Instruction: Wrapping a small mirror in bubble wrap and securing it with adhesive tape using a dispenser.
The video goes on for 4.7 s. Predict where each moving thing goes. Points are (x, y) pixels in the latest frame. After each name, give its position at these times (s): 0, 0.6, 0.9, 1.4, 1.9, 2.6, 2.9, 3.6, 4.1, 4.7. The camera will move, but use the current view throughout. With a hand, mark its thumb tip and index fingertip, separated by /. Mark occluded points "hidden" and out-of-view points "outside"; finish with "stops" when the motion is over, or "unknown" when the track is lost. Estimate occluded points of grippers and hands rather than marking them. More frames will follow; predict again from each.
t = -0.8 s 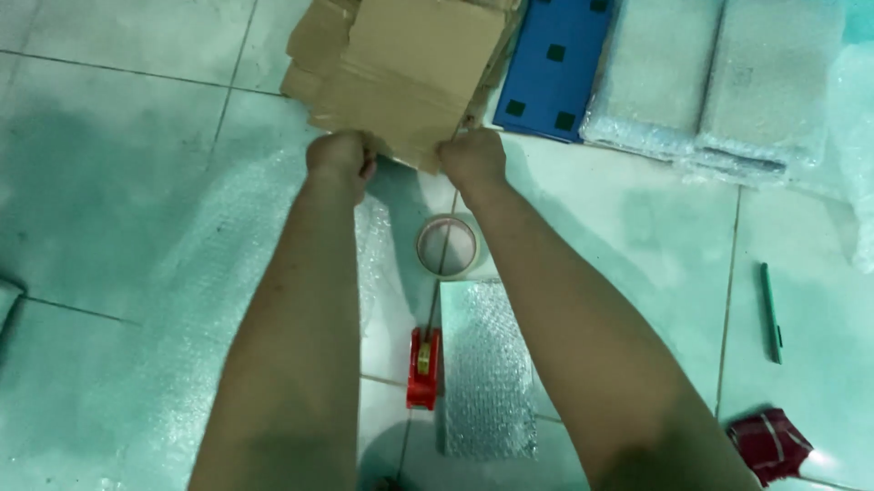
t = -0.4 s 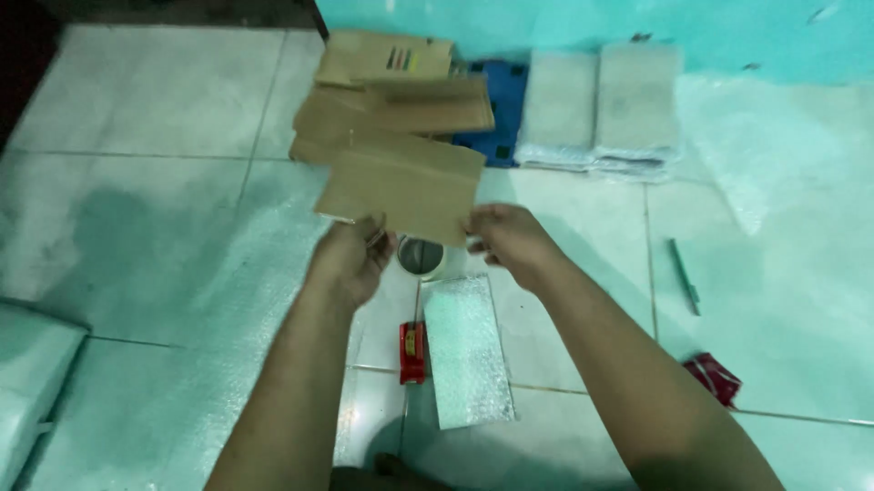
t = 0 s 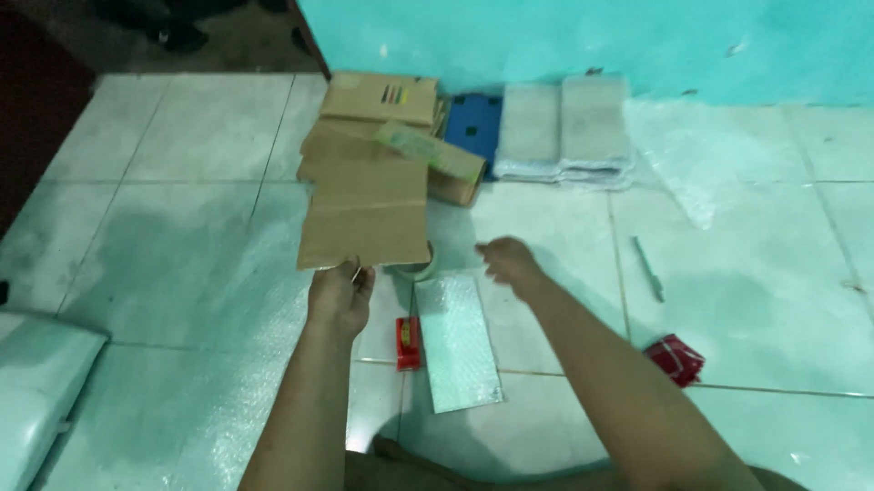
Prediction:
plain brown cardboard sheet: (366, 213) (270, 108) (340, 121) (629, 349) (596, 314) (661, 312) stops
bubble-wrapped mirror: (457, 341) (457, 341) (457, 341) (457, 341) (457, 341) (470, 334) (515, 297) (579, 337) (581, 340) (582, 292)
green-printed folded cardboard: (432, 155) (422, 64) (410, 71) (391, 83) stops
left hand: (348, 255)/(349, 248) (321, 209)/(304, 218) (369, 224)/(360, 210) (544, 370)/(527, 356) (515, 358)/(484, 337) (476, 341)/(431, 323) (473, 291)/(456, 296) (512, 336)/(520, 305) (529, 339)/(499, 310) (552, 315)/(517, 271)
right hand: (478, 244)/(488, 250) (490, 100)/(497, 104) (495, 26)/(497, 47) (649, 345)/(670, 316) (622, 322)/(648, 298) (510, 393)/(514, 365) (596, 369)/(577, 337) (659, 320)/(674, 298) (635, 332)/(651, 318) (622, 300)/(651, 279)

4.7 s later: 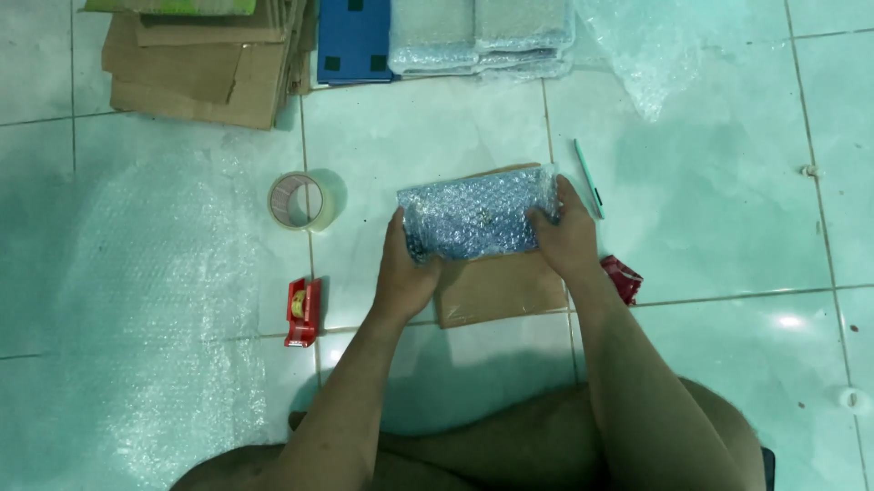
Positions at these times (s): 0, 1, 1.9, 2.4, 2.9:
plain brown cardboard sheet: (494, 266) (498, 284) (462, 253) (428, 264) (470, 285)
bubble-wrapped mirror: (478, 215) (474, 227) (464, 233) (436, 219) (467, 250)
left hand: (436, 253)/(398, 206) (461, 293)/(444, 282) (453, 266)/(425, 244) (436, 225)/(414, 215) (455, 256)/(447, 252)
right hand: (528, 214)/(560, 182) (539, 228)/(557, 204) (496, 256)/(519, 220) (463, 269)/(466, 246) (472, 276)/(480, 255)

